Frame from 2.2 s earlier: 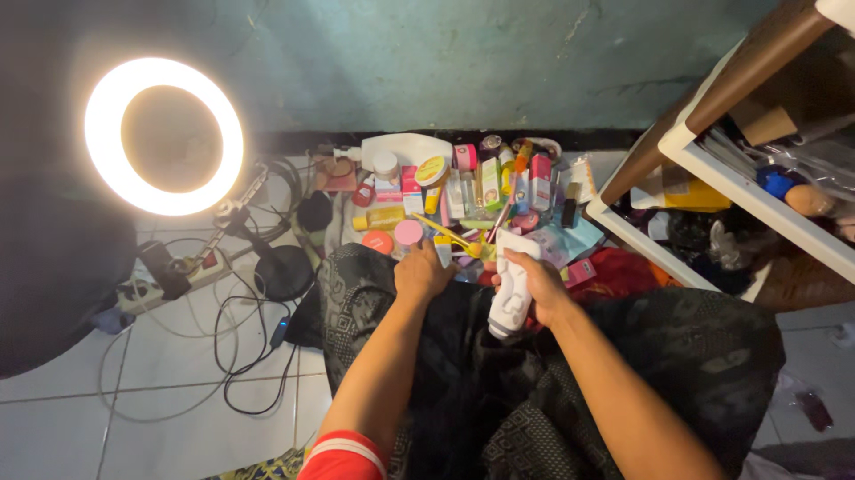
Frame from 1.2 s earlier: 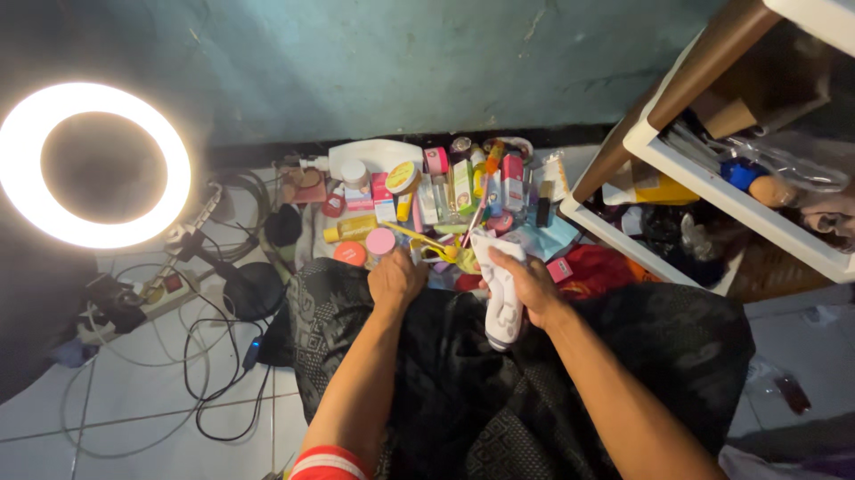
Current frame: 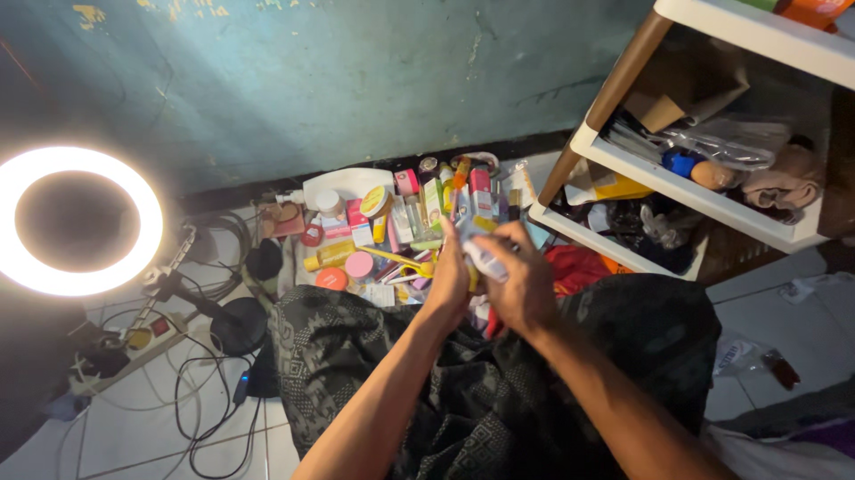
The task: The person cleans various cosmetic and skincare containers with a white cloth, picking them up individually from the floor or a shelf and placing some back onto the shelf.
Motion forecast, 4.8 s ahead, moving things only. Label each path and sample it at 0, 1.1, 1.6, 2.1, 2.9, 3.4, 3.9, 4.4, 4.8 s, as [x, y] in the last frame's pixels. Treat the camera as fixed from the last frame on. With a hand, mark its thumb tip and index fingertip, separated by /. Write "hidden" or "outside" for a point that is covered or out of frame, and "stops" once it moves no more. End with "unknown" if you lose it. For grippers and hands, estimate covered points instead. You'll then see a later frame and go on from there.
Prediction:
white patterned cloth: [484, 251] [510, 243] [500, 272] [502, 272] [537, 217] [532, 213] [508, 287] [564, 259] [636, 166]
yellow and white tube: [470, 264] [489, 264] [487, 232] [488, 230] [497, 245] [494, 236] [498, 205] [596, 156] [830, 91]
left hand: [442, 222]/[488, 237] [471, 223]/[502, 240] [469, 221]/[491, 222] [473, 220]/[489, 218] [485, 211]/[512, 233] [473, 197]/[508, 210] [487, 186]/[494, 184] [611, 177]/[600, 170] [674, 166]/[653, 130]
right hand: [476, 259]/[476, 236] [502, 248]/[500, 223] [485, 275]/[483, 250] [485, 276]/[488, 252] [525, 214]/[533, 196] [521, 225]/[522, 189] [522, 204]/[507, 211] [602, 157]/[586, 158] outside/[827, 98]

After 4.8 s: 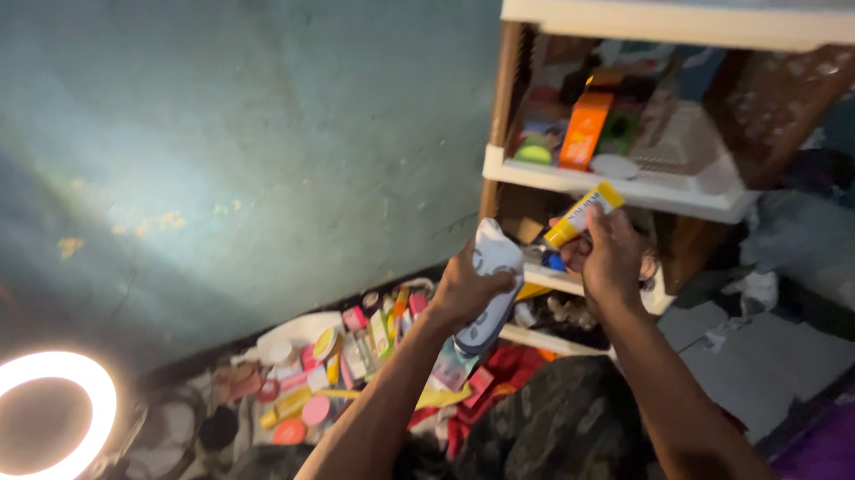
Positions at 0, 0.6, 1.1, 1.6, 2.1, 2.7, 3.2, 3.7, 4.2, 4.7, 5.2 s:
white patterned cloth: [492, 283] [619, 184] [632, 165] [629, 162] [631, 162] [633, 161] [630, 163] [628, 175] [485, 289] [421, 372] [421, 380]
yellow and white tube: [583, 215] [691, 127] [662, 126] [651, 126] hidden hidden hidden hidden hidden hidden hidden
left hand: [512, 279]/[497, 255] [622, 205]/[610, 180] [632, 189]/[616, 159] [634, 186]/[613, 156] [634, 188]/[614, 156] [632, 187]/[617, 156] [633, 189]/[614, 155] [624, 190]/[624, 149] [477, 252]/[477, 246] [391, 346]/[405, 352] [367, 378]/[360, 370]
right hand: [593, 209]/[585, 218] [679, 140]/[688, 131] [644, 149]/[665, 145] [637, 148]/[657, 135] [634, 149]/[664, 143] [642, 153]/[657, 153] [652, 146]/[663, 153] [690, 137]/[677, 134] [502, 263]/[501, 239] [412, 367]/[404, 356] [409, 359]/[402, 366]

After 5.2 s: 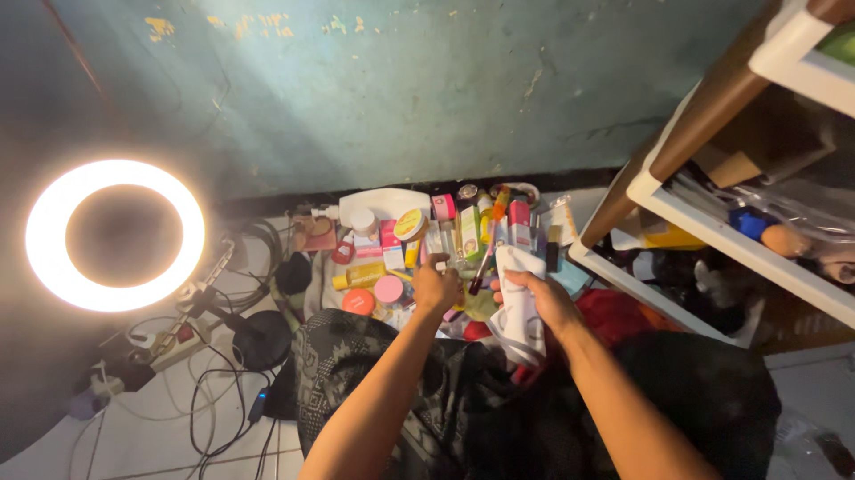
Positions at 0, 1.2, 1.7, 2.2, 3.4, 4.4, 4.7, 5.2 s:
white patterned cloth: [518, 301] [533, 299] [535, 298] [542, 284] [535, 293] [591, 268] [599, 285] [595, 268]
green and white box: [469, 231] [469, 231] [476, 217] [485, 229] [543, 243] [540, 271] [531, 285] [532, 262]
left hand: [451, 272]/[444, 259] [480, 240]/[473, 256] [478, 226]/[460, 255] [479, 246]/[486, 252] [516, 245]/[552, 256] [554, 278]/[551, 258] [540, 290]/[554, 284] [526, 245]/[551, 246]
right hand: [514, 274]/[499, 276] [530, 269]/[516, 272] [533, 270]/[518, 278] [546, 252]/[528, 256] [537, 315]/[531, 287] [589, 238]/[590, 225] [597, 259]/[580, 241] [591, 253]/[583, 223]

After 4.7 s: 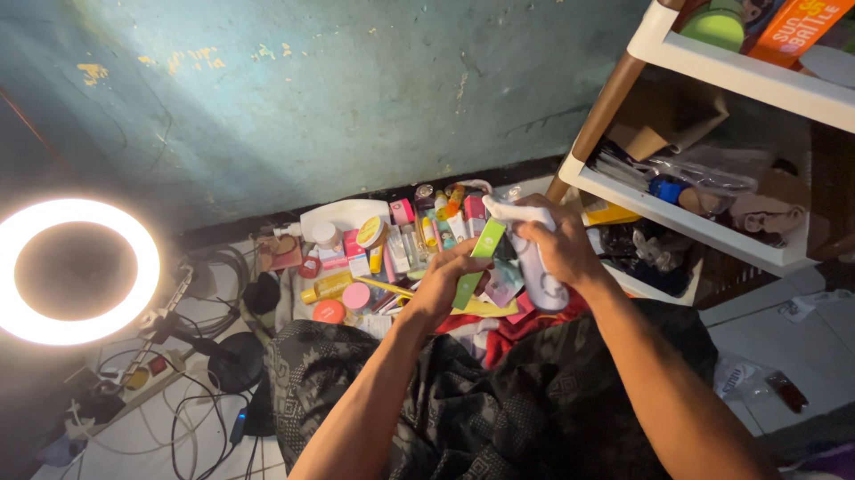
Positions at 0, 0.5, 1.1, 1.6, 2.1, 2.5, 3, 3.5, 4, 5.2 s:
white patterned cloth: [532, 249] [523, 234] [487, 273] [484, 278] [543, 230] [486, 278] [524, 260] [543, 279] [548, 231] [713, 172]
green and white box: [478, 261] [478, 241] [463, 222] [465, 221] [481, 238] [478, 217] [468, 228] [467, 225] [510, 220] outside
left hand: [482, 261]/[495, 255] [465, 224]/[489, 223] [458, 208]/[478, 209] [455, 210]/[475, 210] [476, 224]/[495, 230] [467, 200]/[497, 209] [450, 198]/[482, 206] [446, 200]/[477, 210] [512, 204]/[523, 207] [779, 162]/[741, 63]
right hand: [526, 227]/[512, 214] [518, 221]/[507, 195] [487, 284]/[473, 264] [483, 292]/[469, 272] [534, 205]/[528, 187] [482, 286]/[470, 263] [508, 264]/[505, 244] [524, 259]/[525, 249] [547, 186]/[555, 182] outside

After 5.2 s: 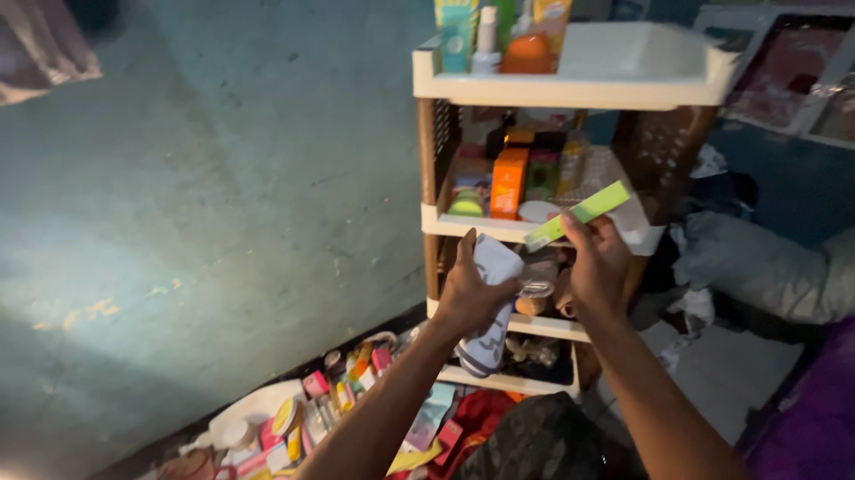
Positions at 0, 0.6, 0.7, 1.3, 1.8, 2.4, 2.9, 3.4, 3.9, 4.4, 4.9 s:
white patterned cloth: [490, 300] [547, 233] [546, 235] [545, 234] [548, 233] [550, 237] [517, 275] [395, 412] [376, 436] [357, 439] [329, 441]
green and white box: [577, 216] [594, 151] [592, 150] [572, 158] [570, 158] [570, 161] [570, 161] hidden hidden hidden hidden
left hand: [519, 284]/[475, 231] [562, 225]/[553, 205] [561, 228]/[556, 207] [560, 230]/[551, 213] [560, 232]/[553, 216] [561, 235]/[555, 217] [518, 273]/[514, 232] [364, 373]/[377, 370] [359, 416]/[370, 414] [342, 421]/[350, 414] [325, 436]/[315, 407]
right hand: [569, 218]/[569, 213] [570, 170]/[590, 177] [570, 170]/[601, 158] [563, 189]/[581, 182] [558, 193]/[578, 195] [563, 193]/[577, 193] [566, 195]/[570, 199] [387, 398]/[388, 372] [367, 414]/[361, 403] [373, 392]/[374, 378] [376, 396]/[377, 386]

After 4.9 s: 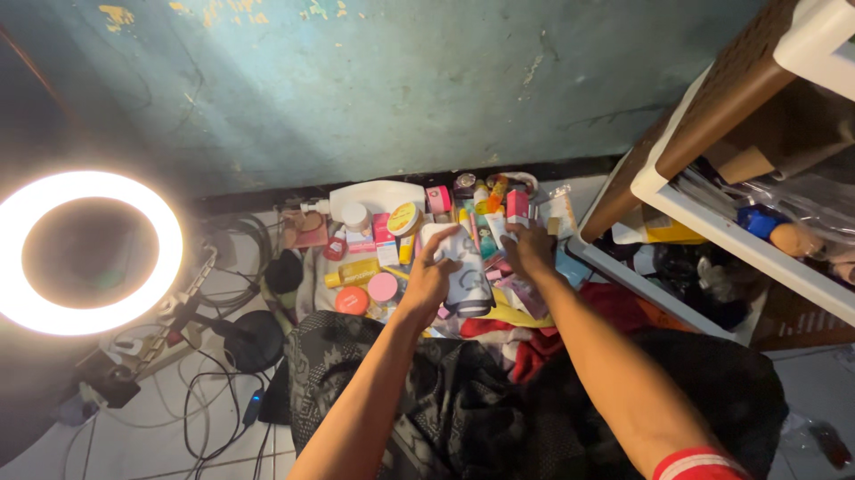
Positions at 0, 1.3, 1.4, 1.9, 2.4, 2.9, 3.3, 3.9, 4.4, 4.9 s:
white patterned cloth: [460, 269] [533, 356] [533, 357] [583, 326] [578, 310] [590, 322] [608, 342] [583, 312] [609, 336] [534, 349]
pink and white box: [517, 209] [511, 311] [516, 317] [505, 304] [533, 331] [543, 338] [540, 333] [543, 334] [529, 322] [526, 300]
left hand: [458, 263]/[456, 227] [489, 277]/[523, 289] [496, 281]/[529, 295] [491, 279]/[516, 283] [520, 289]/[543, 270] [521, 290]/[551, 289] [531, 294]/[554, 294] [526, 288]/[549, 268] [513, 278]/[544, 282] [497, 264]/[535, 280]
right hand: [504, 239]/[508, 229] [536, 333]/[550, 286] [537, 335]/[546, 288] [593, 319]/[596, 281] [566, 330]/[570, 296] [576, 321]/[582, 291] [623, 313]/[619, 283] [585, 326]/[572, 292] [611, 312]/[608, 283] [536, 382]/[518, 353]

